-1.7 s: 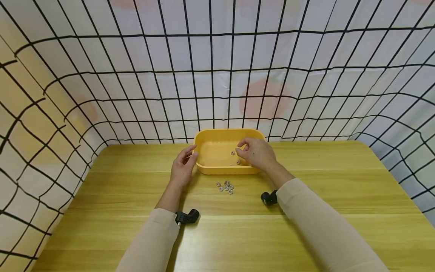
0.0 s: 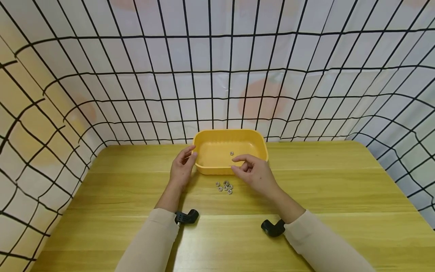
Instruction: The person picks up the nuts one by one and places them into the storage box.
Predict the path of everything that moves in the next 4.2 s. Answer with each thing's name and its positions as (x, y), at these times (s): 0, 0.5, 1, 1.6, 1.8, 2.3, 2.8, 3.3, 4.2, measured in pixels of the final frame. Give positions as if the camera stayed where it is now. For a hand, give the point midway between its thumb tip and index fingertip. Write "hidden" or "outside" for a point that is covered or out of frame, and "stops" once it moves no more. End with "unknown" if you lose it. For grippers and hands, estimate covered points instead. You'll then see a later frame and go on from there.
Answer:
small silver nut: (230, 191) (230, 191) (230, 191) (229, 191) (228, 192) (226, 196) (224, 197) (223, 195) (228, 175)
right hand: (235, 165) (236, 181) (234, 195) (231, 194) (230, 194) (229, 197) (227, 200) (226, 198) (231, 178)

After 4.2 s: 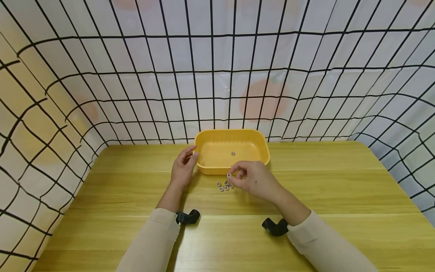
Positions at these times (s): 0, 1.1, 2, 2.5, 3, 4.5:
small silver nut: (229, 175) (228, 150) (227, 148) (227, 148) (227, 148) (223, 163)
right hand: (232, 178) (231, 151) (230, 149) stops

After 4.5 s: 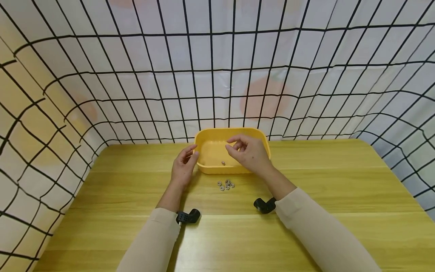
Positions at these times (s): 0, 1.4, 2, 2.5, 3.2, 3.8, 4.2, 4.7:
small silver nut: (232, 185) (232, 185) (232, 185) (232, 185) (232, 185) (232, 182) (234, 177) (237, 165)
right hand: (230, 146) (242, 184) (238, 188) (235, 187) (234, 187) (235, 185) (237, 180) (239, 168)

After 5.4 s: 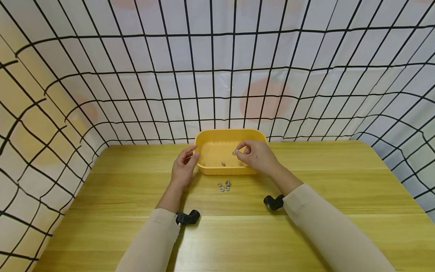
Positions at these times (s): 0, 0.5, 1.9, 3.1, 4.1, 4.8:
small silver nut: (237, 151) (235, 148) (233, 164) stops
right hand: (239, 153) (237, 150) (235, 153) (239, 150) (244, 185) (236, 188)

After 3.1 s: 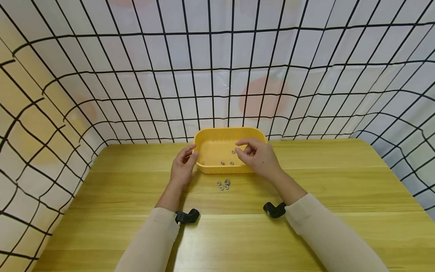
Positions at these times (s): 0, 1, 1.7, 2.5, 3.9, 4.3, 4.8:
right hand: (239, 149) (243, 184) (235, 187) (229, 184) (227, 186) (227, 184) (231, 179)

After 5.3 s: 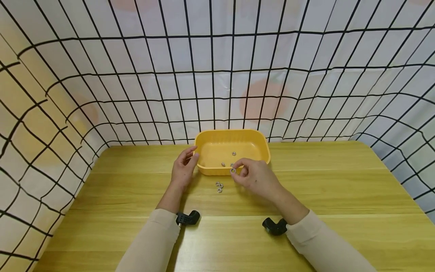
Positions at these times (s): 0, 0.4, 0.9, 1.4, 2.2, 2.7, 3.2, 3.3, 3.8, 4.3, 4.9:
larger silver nut: (233, 171) (234, 162) (232, 154) (229, 150) (228, 151) (228, 152) (228, 152) (228, 158) stops
right hand: (235, 173) (236, 164) (235, 155) (231, 151) (231, 152) (231, 153) (231, 153) (231, 153) (231, 151) (231, 147) (229, 145)

